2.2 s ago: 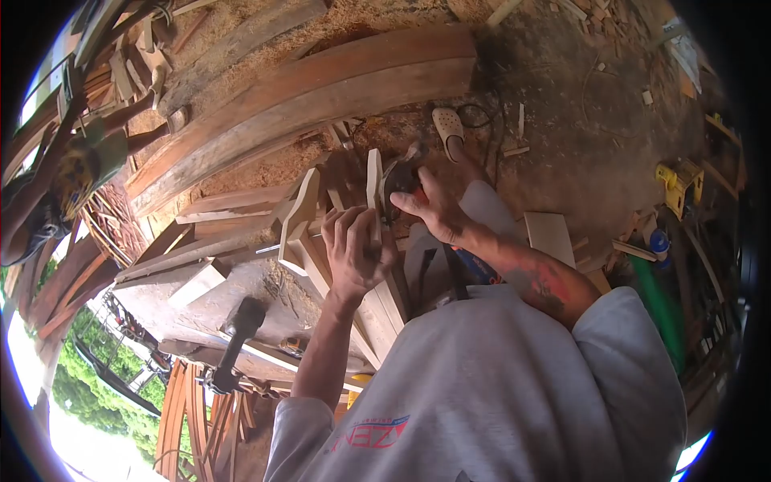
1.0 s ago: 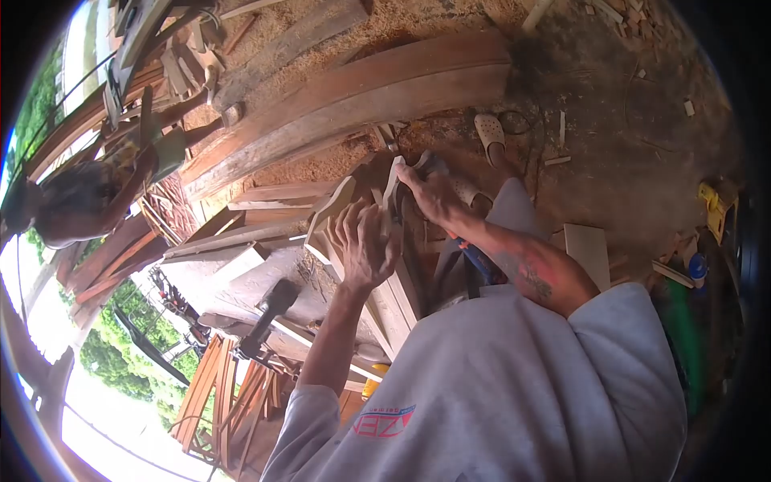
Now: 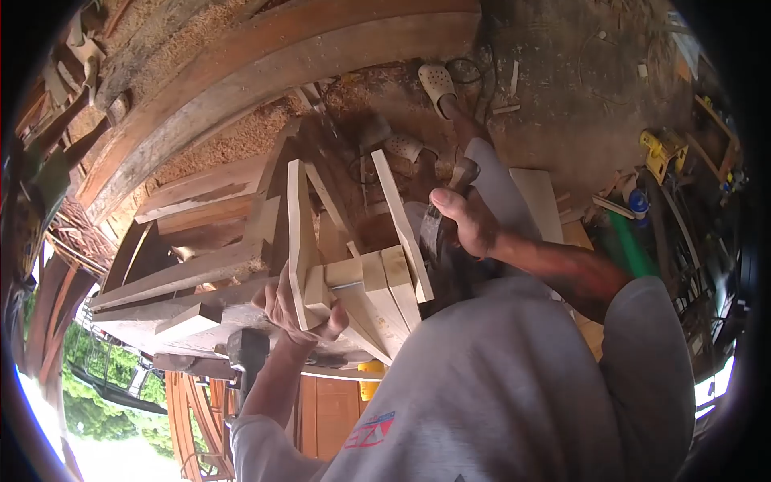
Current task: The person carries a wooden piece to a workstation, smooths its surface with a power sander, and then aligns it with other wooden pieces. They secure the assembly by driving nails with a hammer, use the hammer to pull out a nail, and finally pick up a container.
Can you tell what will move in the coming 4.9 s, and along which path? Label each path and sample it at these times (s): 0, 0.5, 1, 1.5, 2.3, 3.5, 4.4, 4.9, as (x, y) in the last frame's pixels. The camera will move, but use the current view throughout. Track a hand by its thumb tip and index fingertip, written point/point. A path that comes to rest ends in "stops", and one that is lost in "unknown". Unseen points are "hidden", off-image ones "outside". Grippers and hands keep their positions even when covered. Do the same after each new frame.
claw hammer with blue and orange handle: (448, 217) (453, 205) (475, 250) (469, 242) (505, 268) (496, 265) (499, 273) (494, 276)
pale wooden frame assembly: (371, 295) (370, 302) (364, 302) (373, 306) (394, 317) (393, 341) (385, 347) (391, 327)
left hand: (345, 300)/(302, 258) (345, 313)/(302, 260) (325, 286)/(291, 260) (314, 273)/(261, 281) (338, 278)/(288, 289) (432, 270)/(366, 269) (433, 277)/(373, 271) (267, 352)/(214, 317)
right hand: (432, 187)/(445, 219) (433, 201)/(456, 223) (416, 198)/(409, 209) (422, 199)/(417, 160) (444, 222)/(472, 230) (440, 226)/(454, 226) (444, 222)/(470, 234) (454, 213)/(458, 230)

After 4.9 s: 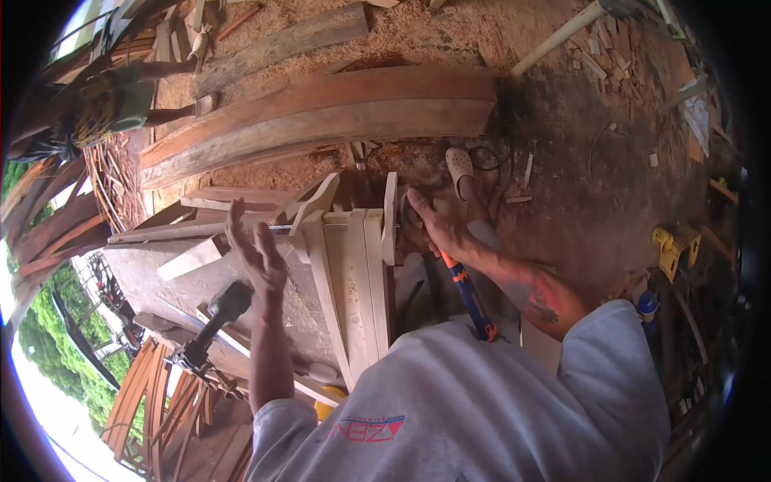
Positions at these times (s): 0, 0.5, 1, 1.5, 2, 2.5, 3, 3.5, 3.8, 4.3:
claw hammer with blue and orange handle: (449, 259) (444, 249) (428, 227) (429, 202) (443, 218) (445, 223) (426, 205) (428, 208) (426, 217) (424, 199)
pale wooden frame assembly: (354, 283) (354, 260) (353, 264) (351, 258) (350, 269) (349, 259) (349, 265) (353, 250) (352, 257) (350, 257)
left hand: (259, 222)/(238, 198) (310, 189)/(302, 223) (302, 234)/(312, 199) (315, 210)/(309, 222) (311, 231)/(332, 199) (311, 221)/(331, 192) (304, 220)/(307, 213) (315, 210)/(322, 192) (311, 220)/(319, 194) (311, 202)/(305, 221)
right hand: (414, 187)/(424, 220) (422, 185)/(414, 220) (421, 188)/(420, 222) (417, 203)/(419, 218) (422, 232)/(432, 225) (430, 240)/(434, 227) (416, 208)/(413, 223) (416, 207)/(416, 215) (421, 197)/(435, 239) (420, 195)/(416, 220)

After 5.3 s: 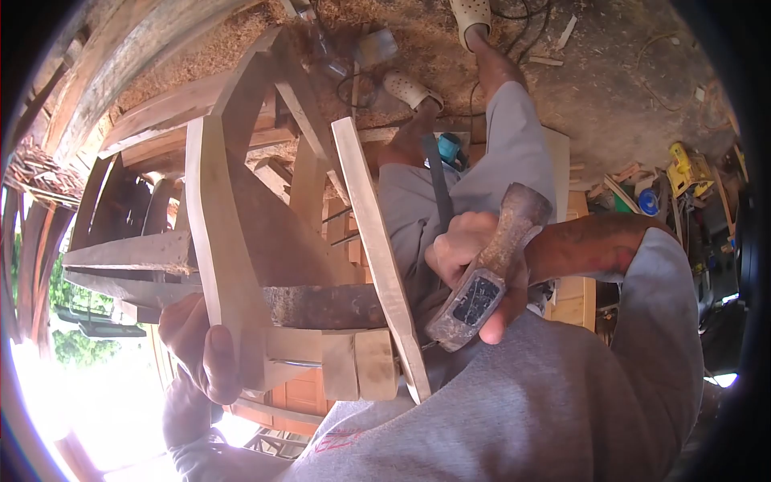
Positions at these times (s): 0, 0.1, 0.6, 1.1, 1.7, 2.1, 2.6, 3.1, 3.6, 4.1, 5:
claw hammer with blue and orange handle: (492, 271) (489, 270) (475, 276) (512, 358) (502, 316) (500, 326) (495, 325) (479, 319) (493, 342) (460, 336) (523, 278)
pale wooden frame assembly: (331, 361) (332, 361) (331, 348) (328, 315) (344, 384) (339, 382) (353, 394) (371, 393) (365, 386) (353, 377) (346, 370)
left hand: (234, 332)/(237, 314) (240, 335)/(240, 316) (223, 324)/(224, 315) (164, 280)/(181, 272) (419, 337)/(355, 345) (416, 342)/(357, 353) (398, 341)/(353, 358) (407, 355)/(358, 360) (407, 365)/(353, 366) (404, 368)/(354, 371) (409, 380)/(353, 380)
right hand: (494, 363)/(468, 288) (496, 366)/(468, 288) (495, 362)/(468, 295) (485, 356)/(480, 315) (451, 291)/(492, 241) (464, 308)/(496, 236) (455, 321)/(453, 277) (440, 311)/(438, 261) (470, 341)/(484, 321) (450, 319)/(459, 322) (541, 246)/(557, 251)

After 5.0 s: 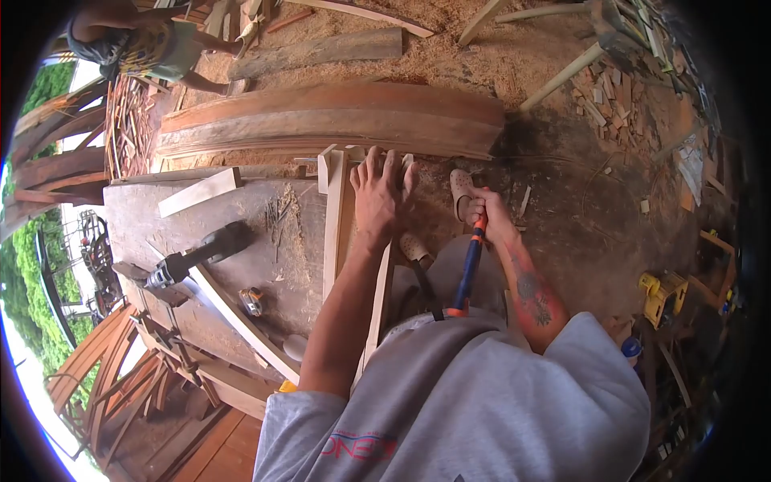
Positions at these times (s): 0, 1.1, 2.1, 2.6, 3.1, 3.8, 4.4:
claw hammer with blue and orange handle: (478, 231) (556, 251) (505, 147) (434, 163) (466, 170) (411, 149) (428, 129)
pale wooden frame assembly: (355, 247) (357, 279) (363, 287) (359, 283) (365, 294) (333, 299) (342, 319)
left hand: (414, 167)/(395, 147) (392, 245)/(362, 221) (377, 346)/(324, 345) (371, 357)/(324, 335) (376, 376)/(331, 338) (332, 378)/(319, 339) (344, 369)/(328, 352)
right hand: (471, 181)/(483, 191) (539, 238)/(544, 243) (465, 139)/(469, 136) (391, 154)/(390, 165) (403, 142)/(413, 162) (345, 154)/(360, 138) (380, 134)/(382, 123)

